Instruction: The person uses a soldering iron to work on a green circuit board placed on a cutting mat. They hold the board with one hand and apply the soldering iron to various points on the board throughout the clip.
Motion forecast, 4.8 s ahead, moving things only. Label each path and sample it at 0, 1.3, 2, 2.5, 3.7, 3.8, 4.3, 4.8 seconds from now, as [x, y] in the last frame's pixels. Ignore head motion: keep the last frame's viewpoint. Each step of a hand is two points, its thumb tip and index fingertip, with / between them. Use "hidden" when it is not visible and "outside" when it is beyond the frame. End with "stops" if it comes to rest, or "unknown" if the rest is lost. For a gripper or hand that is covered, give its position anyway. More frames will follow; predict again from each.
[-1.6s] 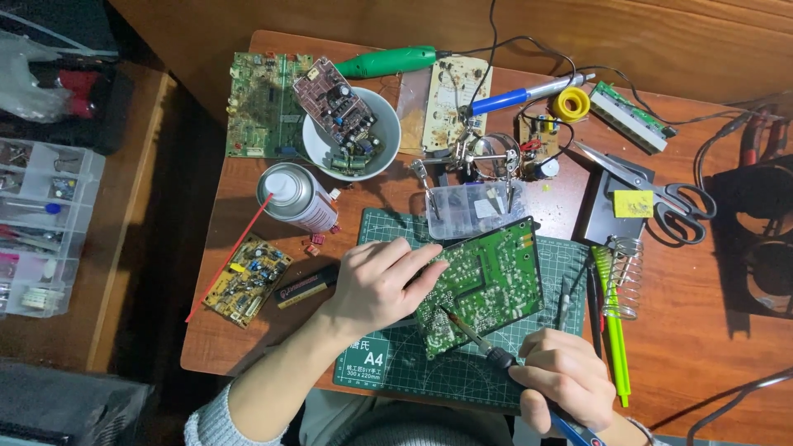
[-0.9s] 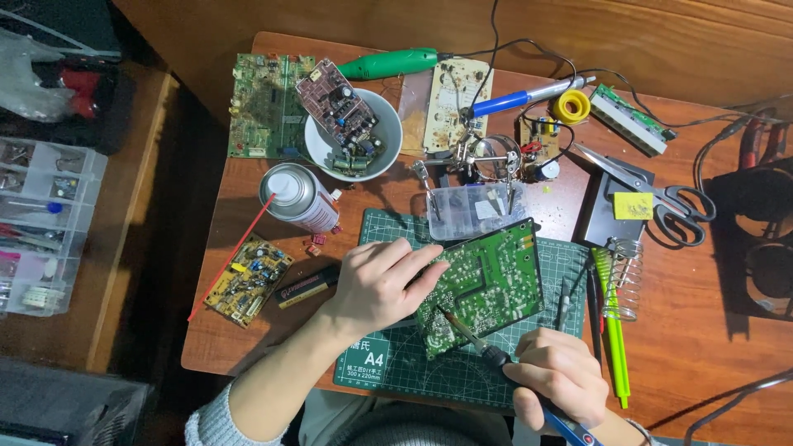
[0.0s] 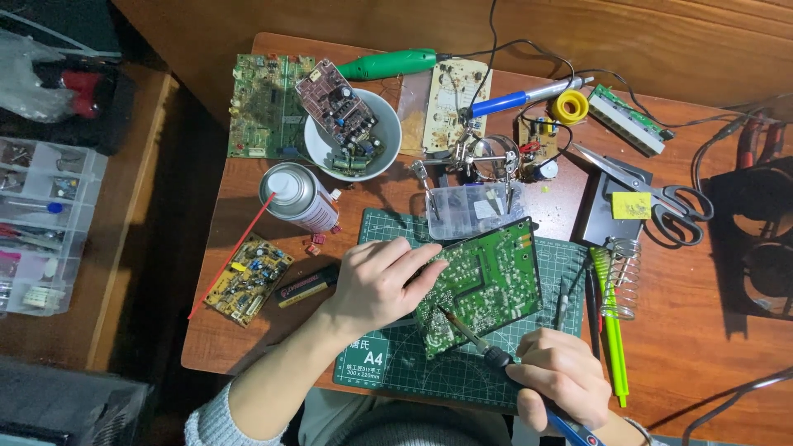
blue-handled soldering iron with black collar: [509, 368] [609, 400] [627, 417] [624, 413] [521, 369] [520, 369] [515, 366] [514, 365]
right hand: [525, 394]/[507, 373] [631, 393]/[601, 392] [632, 399]/[603, 400] [626, 395]/[600, 399] [540, 380]/[519, 373] [540, 380]/[517, 372] [532, 381]/[512, 371] [530, 391]/[511, 370]

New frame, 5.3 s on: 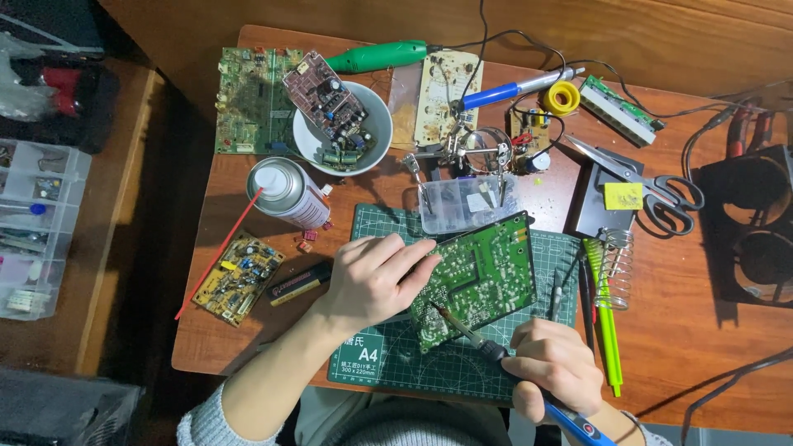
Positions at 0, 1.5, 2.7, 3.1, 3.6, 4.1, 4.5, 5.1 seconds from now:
blue-handled soldering iron with black collar: [507, 361] [507, 360] [505, 362] [506, 365] [505, 365] [504, 363] [531, 366] [533, 355]
right hand: [523, 391]/[506, 368] [522, 384]/[501, 361] [517, 389]/[500, 365] [525, 401]/[503, 369] [520, 399]/[502, 369] [520, 392]/[500, 366] [552, 404]/[527, 360] [520, 358]/[540, 348]

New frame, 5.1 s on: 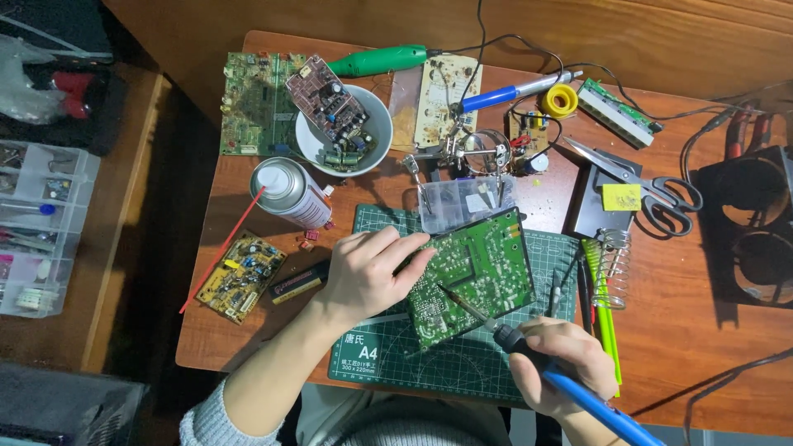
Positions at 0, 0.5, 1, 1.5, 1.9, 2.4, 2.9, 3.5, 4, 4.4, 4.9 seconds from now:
blue-handled soldering iron with black collar: [530, 352] [515, 361] [505, 358] [502, 356] [503, 359] [502, 358] [501, 358] [510, 361] [512, 352] [514, 360] [529, 350]
right hand: [517, 355]/[537, 345] [509, 363]/[515, 359] [496, 365]/[500, 357] [491, 362]/[496, 357] [495, 363]/[499, 358] [491, 366]/[497, 357] [491, 370]/[496, 359] [500, 364]/[507, 359] [500, 357]/[504, 346] [507, 355]/[511, 359] [511, 362]/[522, 343]

